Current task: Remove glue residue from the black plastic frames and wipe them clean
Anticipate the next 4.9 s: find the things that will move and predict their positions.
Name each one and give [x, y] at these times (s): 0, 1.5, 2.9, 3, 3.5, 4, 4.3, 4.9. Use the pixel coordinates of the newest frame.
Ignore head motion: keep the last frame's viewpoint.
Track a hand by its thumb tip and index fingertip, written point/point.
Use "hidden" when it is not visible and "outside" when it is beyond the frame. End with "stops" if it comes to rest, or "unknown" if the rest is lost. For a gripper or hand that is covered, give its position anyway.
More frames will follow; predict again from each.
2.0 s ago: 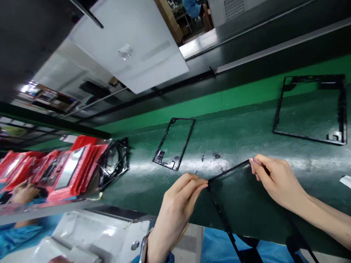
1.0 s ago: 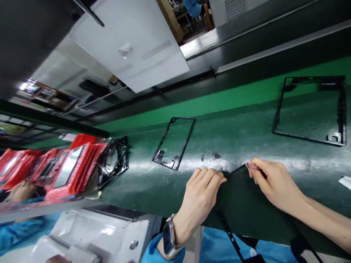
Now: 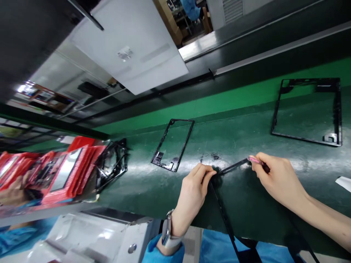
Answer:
black plastic frame: [260, 218] [259, 226] [260, 228] [259, 228] [260, 228] [277, 219] [278, 220] [274, 219]
pink and black tweezers: [258, 162] [241, 182] [240, 184] [240, 184] [241, 183] [247, 170] [246, 174] [252, 169]
left hand: [211, 171]/[212, 175] [214, 185]/[219, 186] [204, 188]/[207, 194] [209, 190]/[211, 196] [213, 178]/[213, 183] [226, 175]/[227, 180] [229, 174]/[232, 179] [230, 183]/[235, 186]
right hand: [253, 160]/[263, 172] [246, 175]/[245, 183] [245, 175]/[244, 184] [245, 175]/[243, 184] [246, 176]/[245, 184] [248, 169]/[249, 173] [246, 171]/[245, 176] [254, 163]/[250, 170]

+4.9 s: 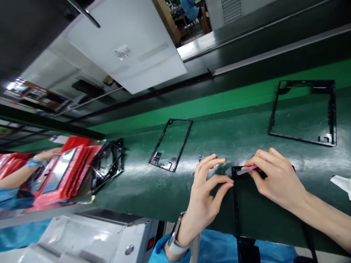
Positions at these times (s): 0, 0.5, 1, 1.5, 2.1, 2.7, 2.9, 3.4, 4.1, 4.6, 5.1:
black plastic frame: [271, 218] [270, 218] [241, 216] [229, 209] [228, 209] [229, 209] [229, 209] [229, 207] [227, 204] [234, 206] [235, 207]
pink and black tweezers: [250, 169] [250, 168] [249, 161] [246, 161] [244, 162] [245, 161] [245, 161] [248, 159] [249, 159] [254, 171] [256, 174]
left hand: [229, 183]/[233, 186] [227, 171]/[230, 172] [222, 176]/[226, 175] [219, 170]/[223, 175] [212, 178]/[216, 179] [223, 176]/[227, 182] [218, 169]/[224, 172] [214, 180]/[218, 185] [223, 169]/[224, 169] [229, 178]/[234, 176] [229, 182]/[236, 178]
right hand: [252, 163]/[248, 169] [252, 161]/[247, 168] [244, 162]/[249, 169] [242, 164]/[246, 172] [241, 163]/[247, 173] [242, 164]/[246, 172] [242, 164]/[246, 172] [244, 161]/[249, 169] [246, 163]/[251, 173] [242, 169]/[239, 174] [242, 171]/[241, 182]

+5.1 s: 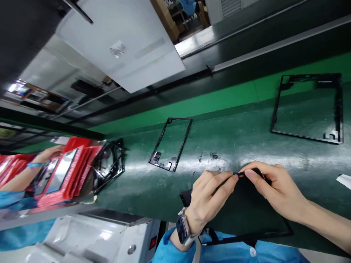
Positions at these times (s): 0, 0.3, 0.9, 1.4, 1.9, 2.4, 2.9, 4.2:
pink and black tweezers: [259, 174] [260, 175] [262, 177] [263, 180] [263, 177] [263, 174] [261, 169] [262, 174]
left hand: [230, 183]/[238, 178] [231, 182]/[237, 178] [229, 188]/[238, 184] [232, 182]/[236, 182] [231, 178]/[234, 182] [233, 174]/[238, 177] [231, 169]/[237, 173] [232, 181]/[240, 177]
right hand: [244, 171]/[243, 182] [245, 172]/[242, 183] [246, 174]/[241, 184] [248, 177]/[239, 183] [246, 172]/[242, 182] [247, 169]/[245, 180] [247, 164]/[257, 181] [248, 170]/[245, 180]

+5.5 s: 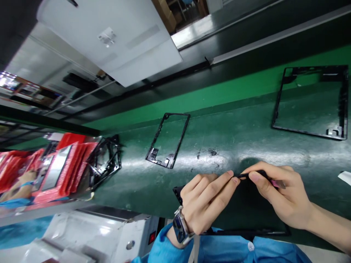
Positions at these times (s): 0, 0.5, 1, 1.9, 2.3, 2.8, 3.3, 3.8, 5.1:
pink and black tweezers: [269, 180] [269, 179] [270, 176] [266, 168] [267, 168] [267, 168] [269, 168] [270, 172] [265, 176]
left hand: [227, 188]/[238, 181] [233, 180]/[235, 182] [232, 174]/[235, 176] [222, 169]/[226, 174] [230, 170]/[231, 169] [225, 167]/[230, 170] [226, 168]/[228, 170] [228, 179]/[237, 175] [236, 187]/[242, 183]
right hand: [250, 174]/[245, 184] [250, 173]/[241, 179] [251, 169]/[244, 179] [250, 164]/[246, 175] [250, 164]/[246, 174] [251, 162]/[245, 173] [251, 163]/[245, 171] [251, 167]/[244, 173] [241, 172]/[240, 185]

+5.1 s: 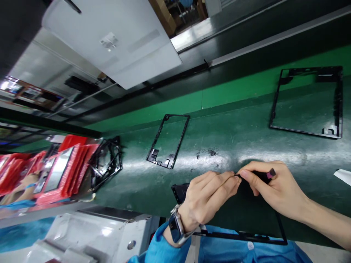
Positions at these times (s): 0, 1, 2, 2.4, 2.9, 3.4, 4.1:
black plastic frame: [230, 207] [232, 209] [233, 207] [233, 206] [233, 206] [233, 206] [238, 206]
left hand: [235, 185]/[239, 181] [232, 186]/[237, 182] [229, 174]/[232, 176] [238, 177]/[238, 175] [227, 171]/[231, 176] [217, 166]/[222, 173] [235, 171]/[238, 172]

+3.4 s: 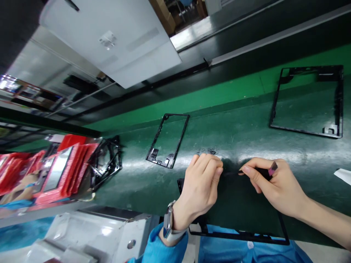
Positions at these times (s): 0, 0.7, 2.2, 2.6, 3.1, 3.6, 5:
pink and black tweezers: [264, 172] [263, 170] [269, 177] [269, 177] [270, 178] [267, 175] [264, 175]
left hand: [217, 166]/[222, 172] [235, 170]/[238, 171] [230, 184]/[237, 180] [226, 189]/[236, 183] [228, 186]/[235, 181] [233, 180]/[236, 179] [232, 177]/[234, 178]
right hand: [243, 166]/[244, 181] [242, 165]/[243, 179] [244, 170]/[243, 182] [244, 173]/[244, 186] [246, 173]/[242, 184] [244, 170]/[244, 184] [241, 171]/[243, 186]

